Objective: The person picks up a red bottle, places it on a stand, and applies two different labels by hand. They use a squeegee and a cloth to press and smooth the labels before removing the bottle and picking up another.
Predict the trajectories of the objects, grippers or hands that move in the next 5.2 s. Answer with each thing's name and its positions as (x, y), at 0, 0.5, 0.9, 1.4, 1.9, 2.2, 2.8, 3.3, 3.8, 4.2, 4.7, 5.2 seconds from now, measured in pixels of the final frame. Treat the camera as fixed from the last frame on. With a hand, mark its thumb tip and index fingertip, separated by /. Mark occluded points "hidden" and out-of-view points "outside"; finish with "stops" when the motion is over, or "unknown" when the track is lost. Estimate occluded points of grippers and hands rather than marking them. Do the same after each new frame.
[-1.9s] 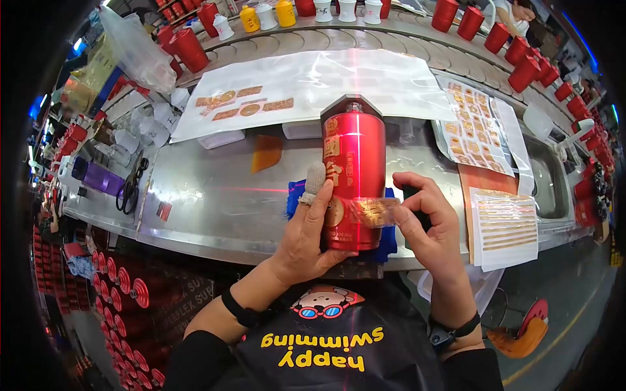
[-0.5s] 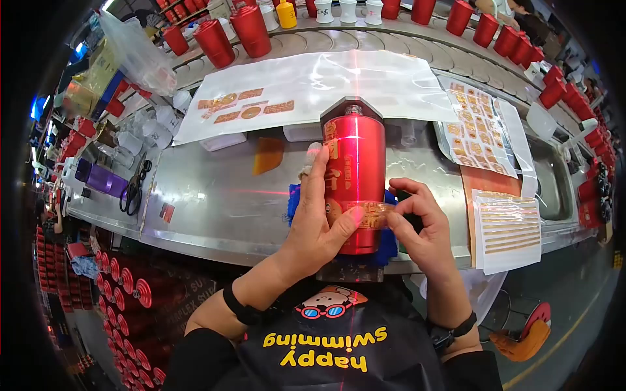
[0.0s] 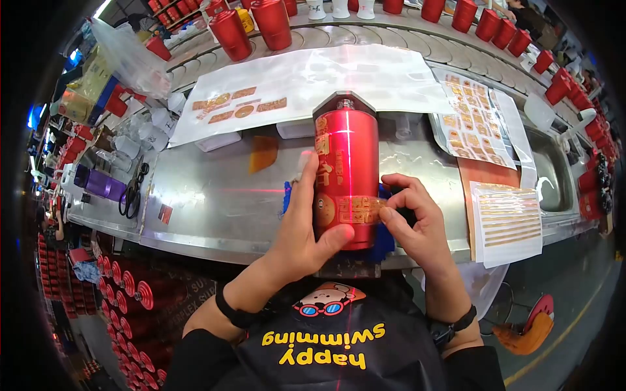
wide gold patterned label: (350, 209) (345, 210) (343, 210) (342, 208) (343, 207) (343, 208) (342, 209) (354, 207) (343, 207) (332, 212) (335, 206) (334, 205)
green squeegee: (405, 214) (407, 201) (417, 211) (393, 234) (394, 227) (402, 218) (379, 192) (396, 203) (377, 171) (351, 194) (394, 205) (392, 205)
left hand: (353, 233)/(313, 156) (352, 257)/(312, 175) (343, 256)/(310, 179) (351, 205)/(323, 145) (353, 220)/(323, 156) (361, 242)/(376, 213) (340, 244)/(316, 187) (330, 241)/(349, 231) (335, 244)/(315, 197) (337, 246)/(312, 192) (355, 204)/(311, 136) (353, 200)/(317, 133)
right hand: (382, 213)/(387, 210) (380, 229)/(377, 197) (410, 213)/(414, 180) (388, 215)/(389, 202) (391, 208)/(393, 196) (400, 205)/(406, 192) (371, 212)/(374, 194) (389, 197)/(396, 190) (365, 192)/(370, 176) (361, 183)/(369, 171) (389, 189)/(394, 185) (386, 191)/(392, 187)

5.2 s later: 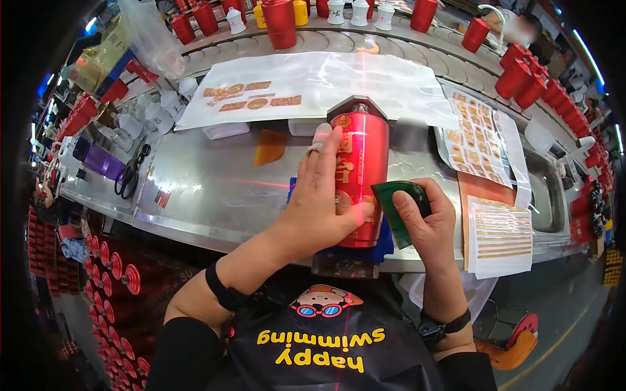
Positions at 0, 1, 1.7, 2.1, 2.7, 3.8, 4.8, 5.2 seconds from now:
wide gold patterned label: (344, 202) (356, 208) (349, 205) (350, 206) (352, 205) (346, 204) (365, 207) (361, 206)
green squeegee: (399, 208) (389, 209) (376, 235) (379, 236) (396, 174) (392, 188) (359, 251) (361, 246)
left hand: (363, 199)/(335, 131) (360, 246)/(337, 174) (350, 244)/(319, 176) (350, 243)/(319, 177) (348, 245)/(324, 181) (350, 243)/(320, 175) (355, 246)/(320, 174) (354, 248)/(319, 175)
right hand: (395, 194)/(400, 191) (392, 195)/(389, 198) (374, 240)/(379, 220) (373, 254)/(379, 235) (394, 188)/(398, 173) (376, 211)/(376, 192) (367, 250)/(359, 231) (374, 253)/(370, 237)

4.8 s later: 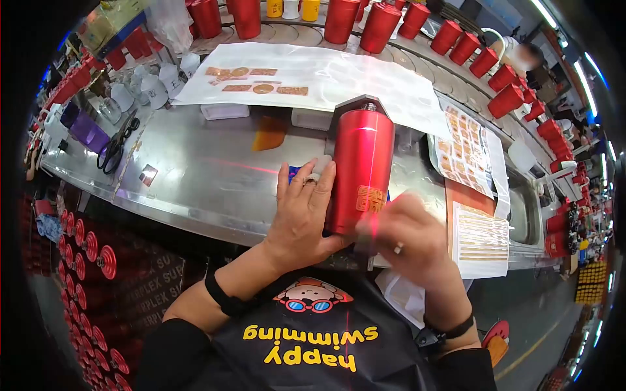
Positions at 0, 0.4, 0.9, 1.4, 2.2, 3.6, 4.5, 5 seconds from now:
wide gold patterned label: (370, 199) (365, 199) (359, 198) (359, 198) (355, 197) (361, 193) (364, 199) (356, 193)
green squeegee: (367, 239) (368, 236) (381, 199) (410, 205) (379, 212) (410, 215) hidden hidden
left hand: (354, 238)/(330, 164) (353, 239)/(327, 165) (354, 238)/(329, 163) (350, 232)/(329, 162) (339, 204)/(330, 164) (345, 252)/(370, 227) (345, 188)/(342, 144) (328, 224)/(321, 175)
right hand: (372, 241)/(371, 220) (378, 243)/(378, 227) (381, 183)/(390, 177) (412, 188)/(412, 183) (386, 220)/(388, 208) (414, 204)/(413, 203) (443, 218)/(447, 197) (477, 270)/(478, 260)

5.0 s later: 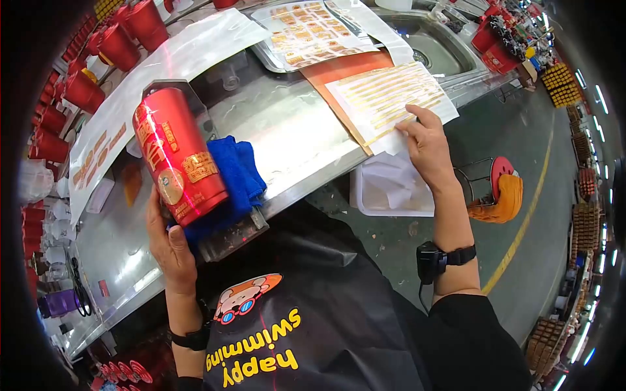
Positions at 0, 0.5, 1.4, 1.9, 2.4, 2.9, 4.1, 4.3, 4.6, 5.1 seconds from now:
red bottle with gold lettering: (180, 154) (180, 154) (179, 155) (179, 155) (179, 155) (179, 156) (160, 160) (154, 163) (145, 168) (160, 161)
wide gold patterned label: (187, 174) (187, 174) (186, 173) (187, 174) (187, 174) (187, 174) (178, 180) (176, 181) (164, 187) (175, 183)
green squeegee: hidden hidden hidden hidden hidden hidden (211, 147) (197, 155) (198, 156) (222, 157)
thin gold strip label: (403, 125) (403, 134) (397, 137) (397, 143) (392, 144) (395, 141) (179, 219) (169, 228) (175, 225) (188, 217)
left hand: (173, 227)/(155, 187) (201, 223)/(157, 188) (198, 220)/(153, 186) (197, 218)/(155, 187) (195, 219)/(156, 188) (195, 219)/(156, 188) (195, 221)/(153, 185) (196, 226)/(159, 186) (182, 229)/(177, 215) (184, 227)/(176, 226)
right hand: (409, 131)/(402, 120) (401, 142)/(403, 131) (402, 127)/(405, 124) (407, 148)/(408, 141) (401, 146)/(400, 137) (402, 144)/(403, 138) (211, 203)/(203, 192) (198, 212)/(191, 201) (198, 213)/(193, 203) (219, 204)/(226, 196)

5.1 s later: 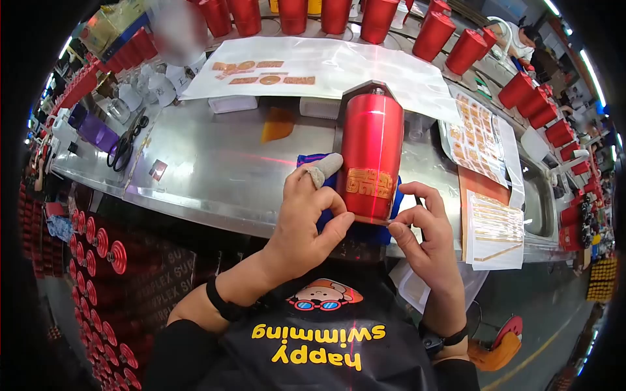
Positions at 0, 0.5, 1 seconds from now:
left hand: (346, 218)/(338, 211) (356, 213)/(336, 176) (356, 211)/(336, 173)

